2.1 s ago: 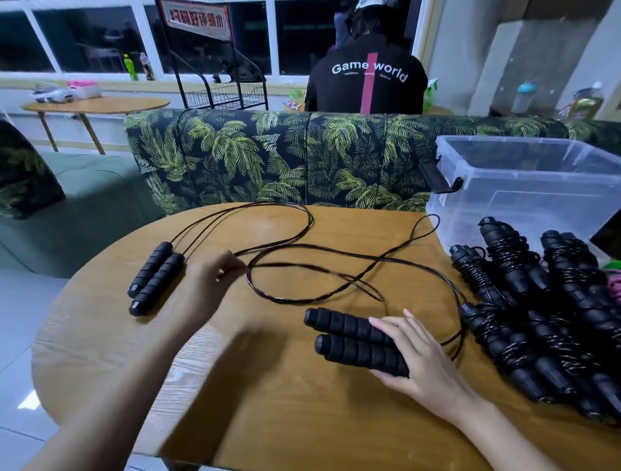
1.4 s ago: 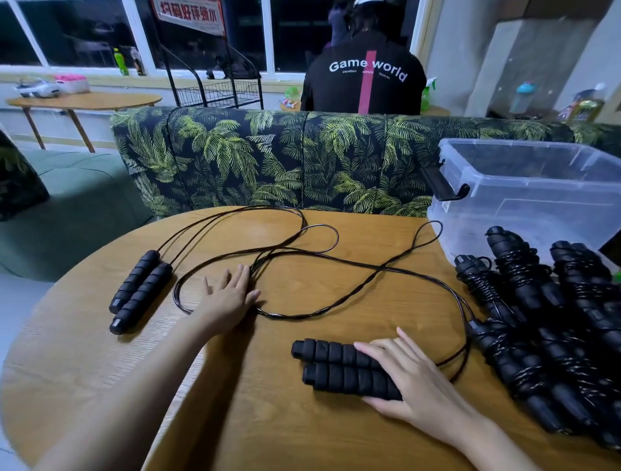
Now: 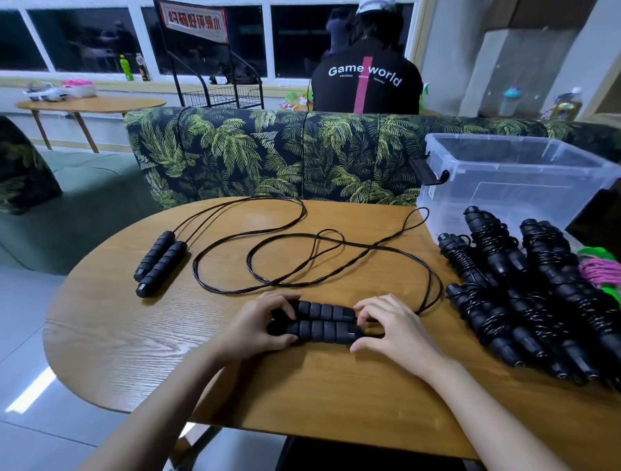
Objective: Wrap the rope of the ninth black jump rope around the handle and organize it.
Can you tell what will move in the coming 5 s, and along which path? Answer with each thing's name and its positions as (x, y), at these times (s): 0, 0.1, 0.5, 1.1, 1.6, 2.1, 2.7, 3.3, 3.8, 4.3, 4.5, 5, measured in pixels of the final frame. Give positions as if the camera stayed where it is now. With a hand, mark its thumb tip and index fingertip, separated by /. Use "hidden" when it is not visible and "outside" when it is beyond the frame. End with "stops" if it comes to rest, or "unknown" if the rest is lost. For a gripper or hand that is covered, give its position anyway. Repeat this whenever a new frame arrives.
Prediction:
black jump rope with foam handles: (318, 322) (316, 322) (316, 322) (311, 308) (325, 291) (327, 288) (327, 289) (330, 290) (331, 284) (331, 286) (322, 272) (322, 244)
left hand: (297, 338)/(295, 320) (294, 338)/(292, 321) (304, 344)/(307, 312) (302, 327)/(298, 308) (322, 309)/(314, 293) (325, 295)/(319, 290) (318, 305)/(318, 286) (323, 304)/(320, 270) (322, 306)/(323, 267) (323, 300)/(307, 245) (315, 294)/(300, 250) (324, 266)/(309, 232)
right hand: (348, 347)/(360, 330) (346, 347)/(361, 331) (355, 345)/(359, 317) (360, 315)/(355, 292) (391, 310)/(402, 314) (311, 334)/(319, 343) (348, 316)/(348, 321) (373, 304)/(376, 306) (380, 302)/(381, 306) (323, 252)/(329, 258) (331, 269)/(329, 274) (337, 274)/(332, 286)

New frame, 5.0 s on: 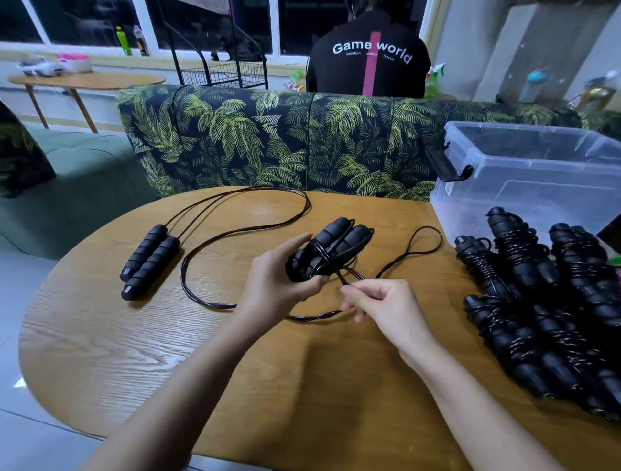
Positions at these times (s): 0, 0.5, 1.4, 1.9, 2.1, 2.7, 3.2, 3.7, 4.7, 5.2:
black jump rope with foam handles: (328, 252) (351, 257) (323, 252) (326, 268) (347, 297) (324, 261) (331, 255) (305, 237) (334, 290) (314, 241)
left hand: (330, 280)/(313, 236) (364, 282)/(339, 238) (325, 279)/(313, 229) (324, 297)/(317, 227) (346, 327)/(339, 240) (326, 292)/(308, 241) (351, 280)/(320, 227) (313, 256)/(293, 215) (326, 318)/(316, 264) (321, 275)/(289, 230)
right hand: (343, 286)/(338, 300) (339, 293)/(335, 303) (377, 294)/(387, 304) (383, 248)/(400, 273) (356, 225)/(375, 248) (353, 293)/(348, 302) (343, 298)/(344, 285) (372, 294)/(389, 299) (351, 217)/(361, 239) (343, 264)/(341, 285)

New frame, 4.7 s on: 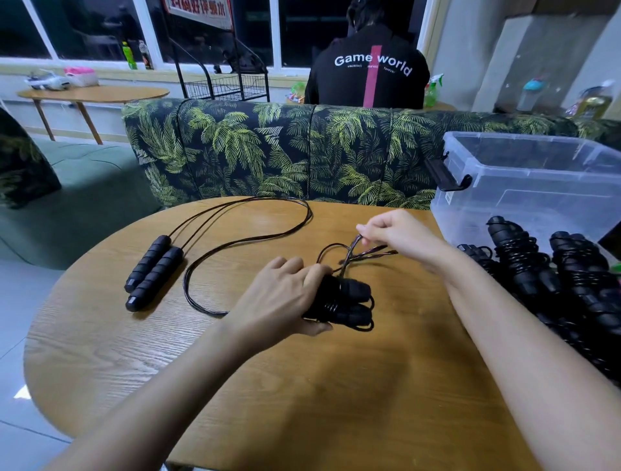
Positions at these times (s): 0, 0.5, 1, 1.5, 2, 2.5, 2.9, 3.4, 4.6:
black jump rope with foam handles: (337, 300) (316, 251) (331, 247) (331, 264) (376, 221) (400, 245) (405, 252) (405, 265) (398, 270)
left hand: (329, 328)/(319, 274) (323, 285)/(292, 241) (339, 263)/(315, 246) (332, 224)/(330, 225) (391, 274)/(362, 240) (380, 269)/(380, 248) (401, 264)/(386, 250) (392, 278)/(390, 269) (390, 276)/(380, 247)
right hand: (352, 227)/(362, 249) (344, 275)/(343, 295) (327, 278)/(341, 276) (343, 281)/(333, 230) (376, 236)/(390, 204) (413, 255)/(402, 245) (405, 268)/(423, 224) (384, 294)/(421, 246) (380, 294)/(410, 246)

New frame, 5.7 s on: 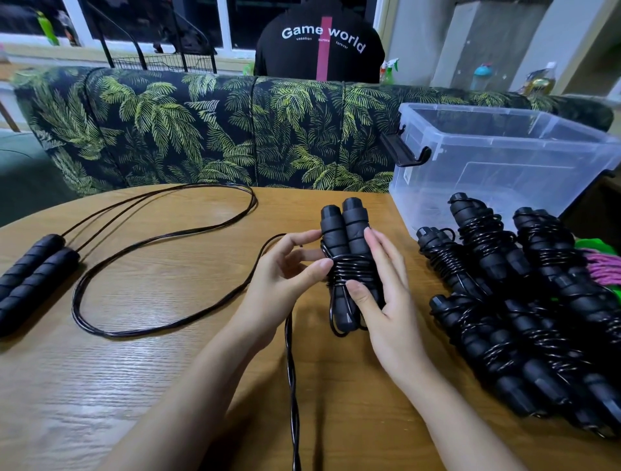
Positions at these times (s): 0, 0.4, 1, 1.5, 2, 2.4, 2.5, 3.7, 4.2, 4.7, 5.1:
black jump rope with foam handles: (350, 265) (347, 264) (357, 263) (349, 270) (342, 268) (347, 267) (350, 268) (361, 266) (365, 263) (357, 267) (352, 268)
left hand: (329, 263)/(324, 235) (338, 268)/(321, 240) (344, 285)/(341, 239) (331, 277)/(319, 237) (340, 279)/(326, 237) (336, 276)/(327, 237) (341, 274)/(325, 237) (343, 288)/(335, 238) (345, 291)/(339, 235) (336, 274)/(329, 236) (333, 275)/(327, 231)
right hand: (350, 276)/(365, 230) (336, 284)/(346, 236) (334, 293)/(369, 237) (329, 303)/(359, 256) (318, 306)/(344, 240) (329, 295)/(359, 232) (331, 292)/(362, 232) (330, 299)/(382, 236) (335, 297)/(385, 231) (335, 300)/(368, 239) (341, 295)/(361, 239)

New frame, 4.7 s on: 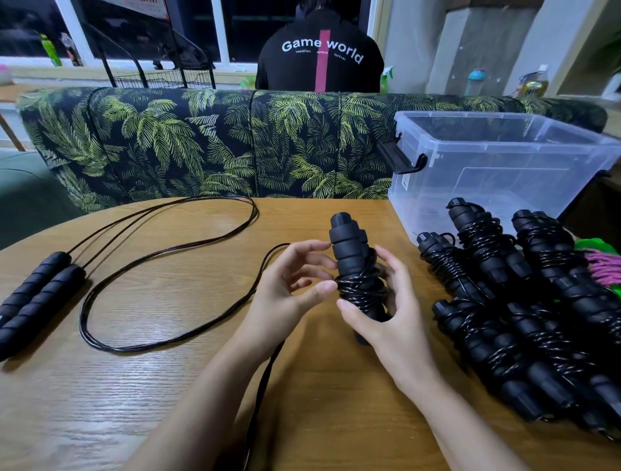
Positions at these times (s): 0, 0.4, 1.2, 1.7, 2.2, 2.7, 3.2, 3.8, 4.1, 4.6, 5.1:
left hand: (337, 283)/(329, 245) (335, 284)/(328, 240) (337, 285)/(326, 242) (338, 279)/(326, 245) (339, 282)/(327, 247) (341, 289)/(332, 247) (352, 303)/(335, 247) (334, 285)/(326, 243) (330, 287)/(327, 244) (334, 283)/(328, 247) (339, 283)/(325, 251)
right hand: (338, 309)/(368, 247) (343, 304)/(361, 247) (332, 308)/(361, 241) (333, 307)/(362, 245) (318, 319)/(367, 240) (337, 307)/(374, 244) (343, 311)/(375, 243) (332, 315)/(361, 257) (339, 308)/(352, 252) (327, 312)/(373, 237) (322, 314)/(366, 238)

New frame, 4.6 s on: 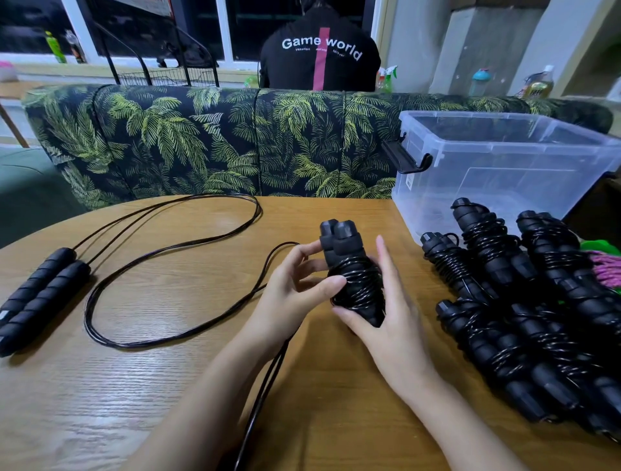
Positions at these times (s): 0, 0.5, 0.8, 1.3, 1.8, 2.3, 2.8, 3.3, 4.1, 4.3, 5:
left hand: (339, 282)/(333, 245) (344, 281)/(330, 250) (341, 283)/(328, 250) (353, 291)/(335, 258) (350, 287)/(327, 261) (347, 296)/(333, 263) (345, 289)/(330, 242) (348, 289)/(332, 242) (344, 287)/(328, 238) (342, 289)/(327, 244) (343, 279)/(327, 242)
right hand: (331, 311)/(378, 237) (327, 312)/(371, 237) (329, 306)/(368, 238) (329, 318)/(373, 239) (336, 313)/(371, 248) (342, 307)/(376, 246) (342, 306)/(366, 253) (335, 308)/(362, 243) (340, 312)/(371, 243) (328, 322)/(370, 241) (324, 319)/(367, 246)

